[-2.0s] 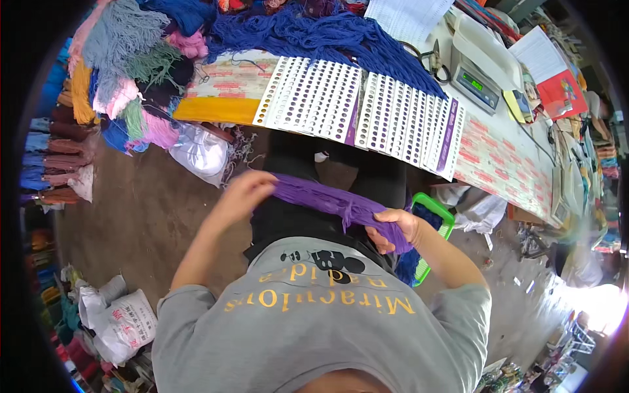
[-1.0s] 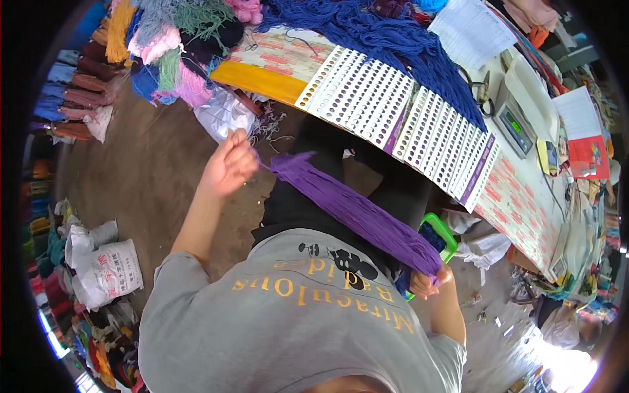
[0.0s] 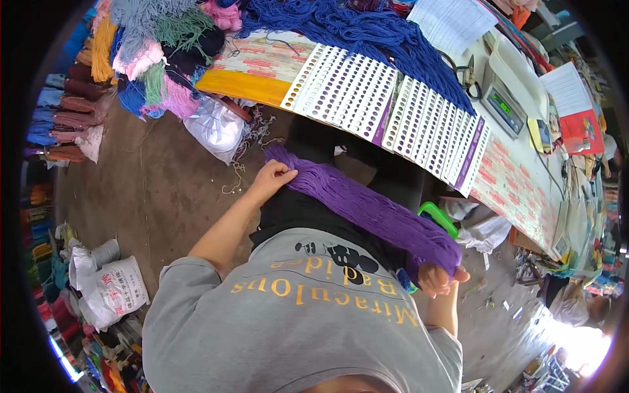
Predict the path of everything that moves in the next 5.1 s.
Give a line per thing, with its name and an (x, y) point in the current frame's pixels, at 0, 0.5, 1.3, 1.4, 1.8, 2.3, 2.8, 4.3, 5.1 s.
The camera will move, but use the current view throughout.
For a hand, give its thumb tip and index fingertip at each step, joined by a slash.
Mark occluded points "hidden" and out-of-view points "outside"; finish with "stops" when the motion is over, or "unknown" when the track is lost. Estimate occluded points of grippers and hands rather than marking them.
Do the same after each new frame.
large purple yarn hank: (378, 213) (453, 237) (459, 255) (463, 252) (464, 247) (460, 250) (457, 248) (472, 257) (462, 237)
left hand: (293, 172)/(286, 176) (218, 120)/(219, 121) (360, 153)/(362, 156) (304, 135)/(304, 136) (324, 161)/(328, 162) (391, 176)/(392, 181) (367, 163)/(368, 169) (415, 253)/(419, 255) (269, 158)/(272, 152)
right hand: (471, 275)/(448, 287) (516, 283)/(502, 289) (511, 304)/(500, 309) (515, 296)/(506, 302) (519, 288)/(512, 293) (514, 293)/(505, 300) (511, 286)/(503, 294) (526, 295)/(521, 299) (505, 281)/(490, 282)

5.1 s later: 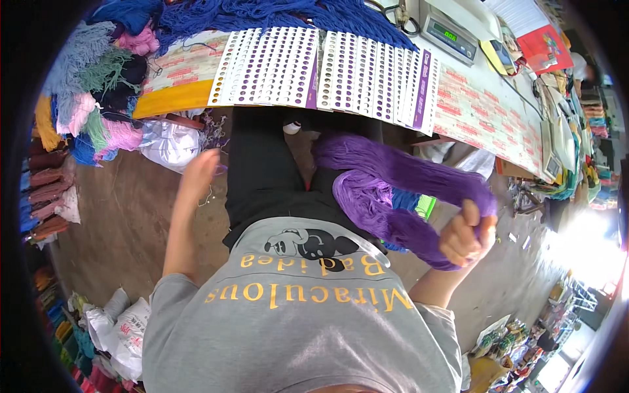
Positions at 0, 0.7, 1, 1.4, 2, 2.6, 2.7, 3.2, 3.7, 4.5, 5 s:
large purple yarn hank: (428, 179) (400, 216) (400, 217) (406, 216) (426, 203) (425, 194) (425, 194) (404, 186) (394, 178) stops
tangled purple thread: hidden hidden hidden hidden (259, 195) (248, 187) (253, 168) (242, 160) (236, 155) (238, 148) (243, 151)
left hand: (214, 160)/(217, 153) (299, 157)/(298, 162) (331, 174)/(333, 165) (316, 151)/(322, 155) (204, 199)/(207, 202) (197, 176)/(199, 183) (221, 150)/(217, 161) (241, 148)/(240, 154) (233, 146)/(237, 146) (210, 133)/(213, 134) (200, 133)/(203, 132)
right hand: (494, 217)/(477, 223) (441, 276)/(439, 274) (456, 274)/(447, 275) (458, 275)/(442, 265) (466, 241)/(428, 236) (463, 233)/(438, 202) (465, 237)/(438, 204) (475, 229)/(460, 203) (473, 202)/(464, 186) (472, 202)/(470, 197) (472, 202)/(471, 196)

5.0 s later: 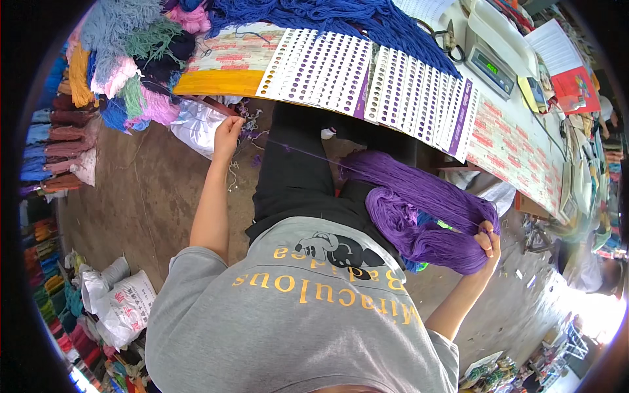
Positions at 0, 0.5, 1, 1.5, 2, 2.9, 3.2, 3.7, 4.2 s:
large purple yarn hank: (432, 196) (435, 198) (432, 196) (388, 172) (372, 170) (345, 128) stops
black-handled scissors: (449, 41) (449, 41) (449, 41) (449, 41) (449, 41) (465, 53) (419, 172) (333, 182) (345, 175)
tangled purple thread: (281, 146) (295, 149) (308, 144) (290, 139) (289, 141) (278, 144) (283, 140) (286, 139) (261, 132)
left hand: (241, 120)/(244, 120) (264, 129)/(263, 130) (302, 144)/(300, 141) (284, 137)/(284, 138) (284, 137)/(285, 138) (271, 136)/(276, 134) (275, 132)/(281, 130) (280, 132)/(285, 130) (255, 124)/(260, 121)
right hand: (492, 233)/(492, 227) (492, 233)/(492, 228) (473, 207)/(468, 200) (360, 206)/(373, 193) (387, 214)/(385, 187) (468, 56)/(470, 52) (398, 169)/(387, 171) (333, 189)/(326, 202) (345, 184)/(341, 199)

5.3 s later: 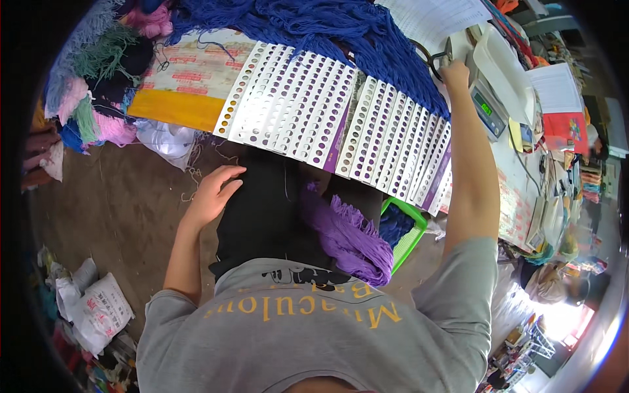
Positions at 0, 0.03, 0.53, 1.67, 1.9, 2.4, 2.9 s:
large purple yarn hank: (352, 241) (352, 241) (352, 241) (379, 245) (372, 252) (238, 250) (115, 327)
left hand: (241, 183)/(244, 169) (242, 183)/(245, 169) (253, 192)/(257, 179) (335, 218)/(339, 222) (332, 193)/(348, 222) (171, 216)/(196, 215) unknown
right hand: (445, 68)/(449, 68) (445, 68)/(450, 68) (366, 216)/(369, 198) (422, 247)/(401, 240) (400, 296)/(372, 277) (328, 296)/(328, 265) (187, 354)/(163, 311)

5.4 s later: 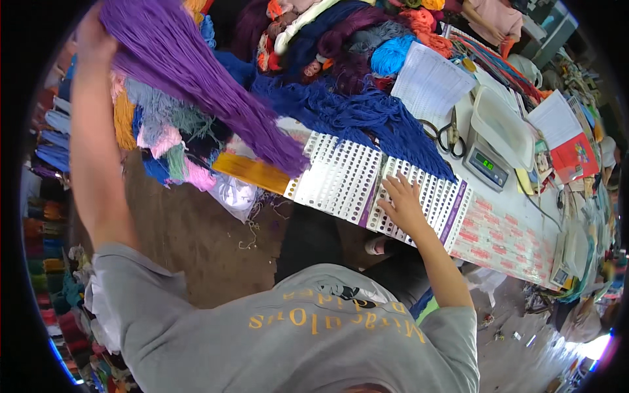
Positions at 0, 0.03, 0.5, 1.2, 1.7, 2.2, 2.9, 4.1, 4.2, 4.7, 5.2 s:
large purple yarn hank: (192, 74) (195, 74) (282, 127) (310, 151) (309, 155) (307, 154) (309, 154) (303, 139) (298, 129) (254, 64) (337, 141)
right hand: (382, 203)/(385, 182) (381, 203)/(384, 183) (381, 205)/(382, 198) (385, 207)/(385, 200) (373, 250)/(371, 244) (383, 247)/(383, 242) (383, 246)/(382, 242) (444, 245)/(454, 233) (444, 246)/(454, 233) (457, 241)/(465, 229) (415, 185)/(411, 179)

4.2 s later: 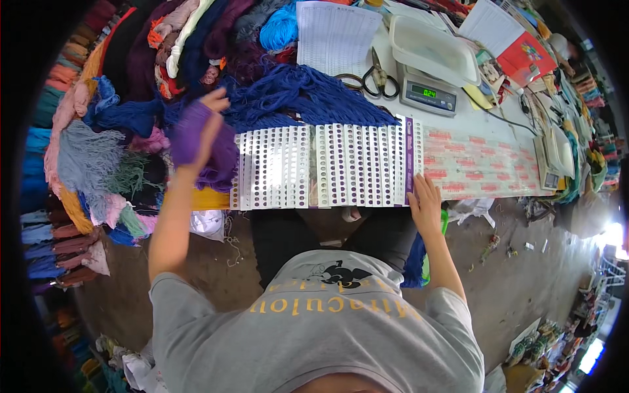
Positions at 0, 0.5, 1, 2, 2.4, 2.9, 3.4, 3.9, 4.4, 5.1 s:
large purple yarn hank: (206, 145) (131, 113) (235, 145) (254, 144) (247, 140) (215, 148) (188, 151) (226, 144) (237, 153) (248, 142)
thin bundle of purple yarn strands: hidden hidden hidden hidden (313, 133) (434, 106) (469, 162) (496, 44) (467, 38) (440, 44)
right hand: (413, 194)/(418, 178) (423, 186)/(427, 171) (343, 151)/(337, 145) (336, 142)/(331, 145) (325, 144)/(319, 153) (503, 119)/(497, 116) (547, 150)/(542, 147) unknown

